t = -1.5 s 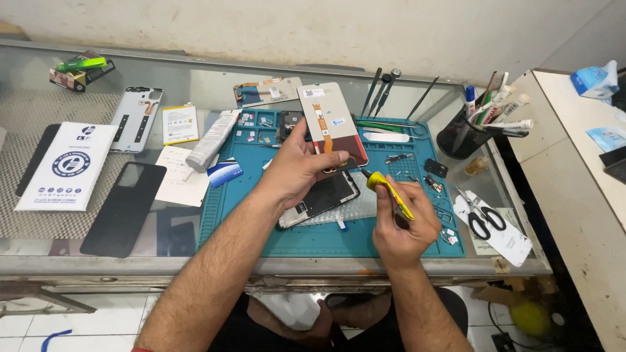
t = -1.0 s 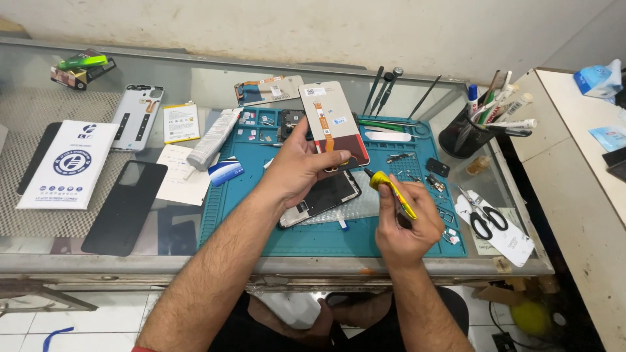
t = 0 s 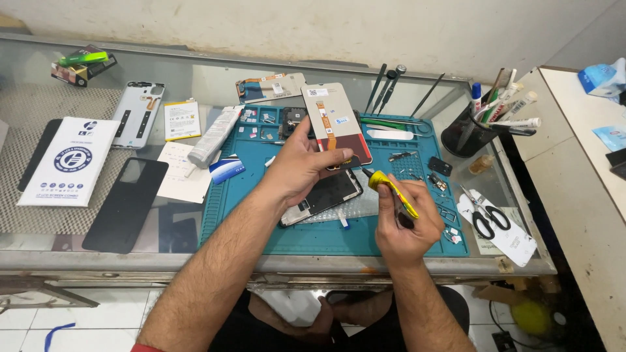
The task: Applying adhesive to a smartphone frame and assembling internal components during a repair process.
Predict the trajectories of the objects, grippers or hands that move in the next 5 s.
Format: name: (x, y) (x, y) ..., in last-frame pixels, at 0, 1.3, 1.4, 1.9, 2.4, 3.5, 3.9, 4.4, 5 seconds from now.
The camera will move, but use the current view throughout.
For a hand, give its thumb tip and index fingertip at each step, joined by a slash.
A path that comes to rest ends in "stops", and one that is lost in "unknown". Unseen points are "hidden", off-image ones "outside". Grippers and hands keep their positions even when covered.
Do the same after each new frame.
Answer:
yellow glue tube: (394, 195) (378, 198) (378, 198) (374, 200) (372, 201) (415, 203) (411, 199) (409, 197) (405, 198)
right hand: (382, 183)/(389, 176) (366, 186)/(373, 178) (366, 186)/(372, 178) (362, 188)/(367, 180) (360, 190)/(366, 180) (400, 190)/(400, 193) (398, 186)/(398, 185) (397, 185)/(397, 183) (394, 186)/(396, 180)

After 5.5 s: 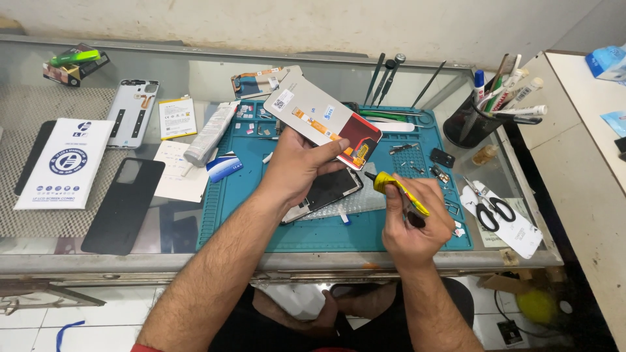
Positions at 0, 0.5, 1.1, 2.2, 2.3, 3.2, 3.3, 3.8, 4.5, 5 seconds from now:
phone display panel with red end and orange flex cable: (323, 118) (323, 119) (323, 119) (329, 161) (331, 163) (343, 182) (344, 176) (338, 164) (335, 170) (336, 171)
yellow glue tube: (402, 195) (401, 195) (407, 192) (390, 174) (392, 170) (405, 150) (423, 139) (449, 125) (424, 144) (417, 143)
left hand: (351, 144)/(331, 120) (351, 145)/(331, 123) (351, 143)/(332, 120) (302, 187)/(328, 147) (280, 185)/(323, 148) (361, 161)/(354, 150) (362, 157)/(354, 142) (352, 136)/(348, 131) (353, 146)/(349, 139) (352, 146)/(351, 139)
right hand: (389, 182)/(392, 178) (386, 183)/(390, 178) (394, 179)/(396, 177) (391, 169)/(373, 172) (391, 163)/(375, 168) (405, 139)/(385, 144) (424, 128)/(401, 132) (436, 120)/(425, 117) (411, 132)/(412, 128) (404, 134)/(403, 133)

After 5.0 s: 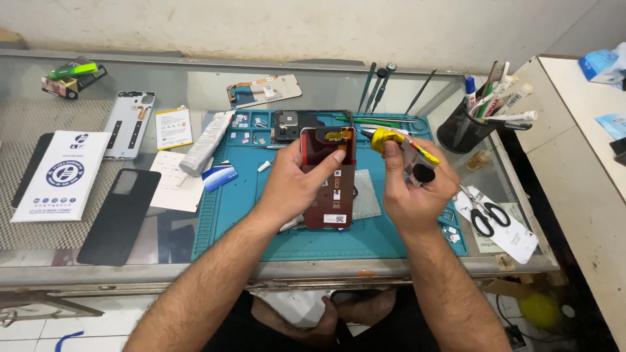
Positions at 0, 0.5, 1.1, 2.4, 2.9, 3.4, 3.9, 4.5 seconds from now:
yellow glue tube: (406, 150) (402, 151) (396, 154) (388, 160) (385, 166) (384, 174) (387, 178) (389, 184)
right hand: (394, 141)/(392, 140) (389, 142)/(391, 137) (383, 147)/(389, 139) (376, 152)/(382, 143) (372, 158)/(377, 150) (374, 164)/(379, 156) (374, 170)/(378, 164) (376, 176)/(380, 173)

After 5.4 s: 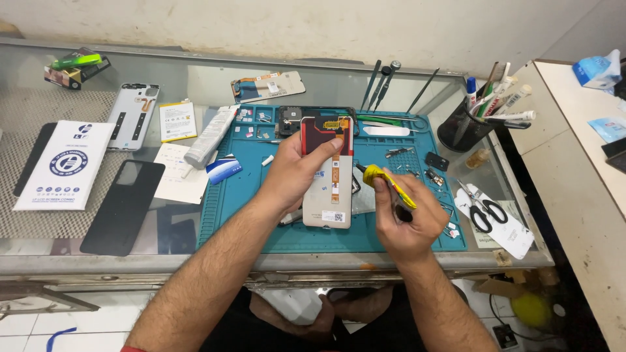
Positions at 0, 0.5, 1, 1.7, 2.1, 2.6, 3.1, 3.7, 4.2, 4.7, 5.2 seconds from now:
phone display panel with red end and orange flex cable: (328, 172) (327, 171) (326, 171) (324, 169) (322, 168) (319, 166) stops
yellow glue tube: (390, 187) (385, 195) (383, 207) (380, 217) (378, 223) (376, 232) (376, 240) (376, 246) stops
left hand: (341, 142)/(342, 139) (338, 140)/(338, 138) (337, 140)/(338, 138) (336, 142)/(332, 134) (334, 141)/(329, 134) (328, 131)/(323, 128) stops
right hand: (378, 178)/(382, 175) (373, 185)/(378, 180) (371, 198)/(375, 191) (368, 208)/(372, 202) (365, 211)/(371, 207) (366, 224)/(371, 215) (365, 233)/(370, 224) (365, 237)/(370, 229) stops

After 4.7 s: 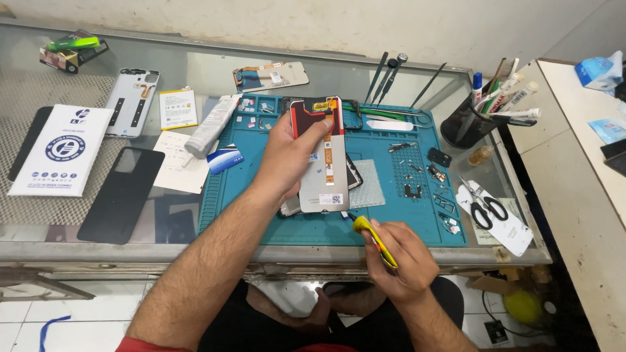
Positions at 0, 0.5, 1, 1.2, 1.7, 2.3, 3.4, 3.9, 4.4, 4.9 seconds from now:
phone display panel with red end and orange flex cable: (320, 155) (320, 155) (322, 159) (319, 156) (299, 137) (204, 207) (224, 173) (228, 185) (231, 189) (243, 199)
yellow glue tube: (376, 241) (379, 239) (427, 200) (408, 187) (468, 133) (437, 143) stops
left hand: (329, 120)/(325, 116) (330, 120)/(325, 118) (333, 123)/(328, 120) (331, 120)/(326, 120) (283, 91)/(292, 95) (198, 150)/(212, 155) (232, 136)/(222, 131) (240, 149)/(231, 171) (233, 139)/(214, 180) (169, 118)/(205, 157)
right hand: (365, 233)/(371, 225) (368, 232)/(373, 224) (412, 189)/(416, 189) (389, 185)/(394, 187) (455, 127)/(461, 124) (425, 142)/(431, 137) stops

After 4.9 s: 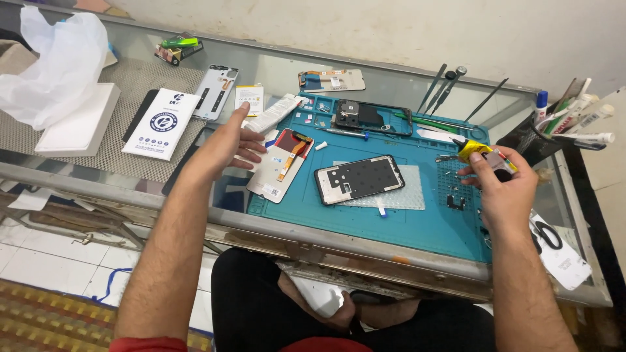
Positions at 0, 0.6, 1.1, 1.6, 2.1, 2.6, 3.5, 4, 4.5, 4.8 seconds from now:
yellow glue tube: (487, 156) (493, 157) (515, 157) (496, 232) (507, 241) (507, 244) (506, 250) (488, 254) (480, 289) (482, 301)
small white glue cap: (321, 147) (333, 141) (344, 136) (431, 228) (453, 237) (450, 240) (446, 242) (446, 245) (434, 263) (457, 276)
left hand: (246, 104)/(267, 142) (332, 141)/(319, 134) (349, 139)/(348, 131) (446, 237)/(444, 220) (466, 245)/(466, 225) (462, 248)/(462, 228) (455, 250)/(458, 233) (453, 251)/(457, 238) (420, 275)/(445, 251) (448, 272)/(455, 268)
right hand: (473, 154)/(479, 149) (479, 154)/(484, 151) (497, 155)/(502, 152) (493, 234)/(475, 224) (502, 240)/(484, 232) (500, 243)/(482, 235) (494, 248)/(484, 237) (475, 251)/(473, 240) (473, 287)/(471, 272) (475, 297)/(479, 280)

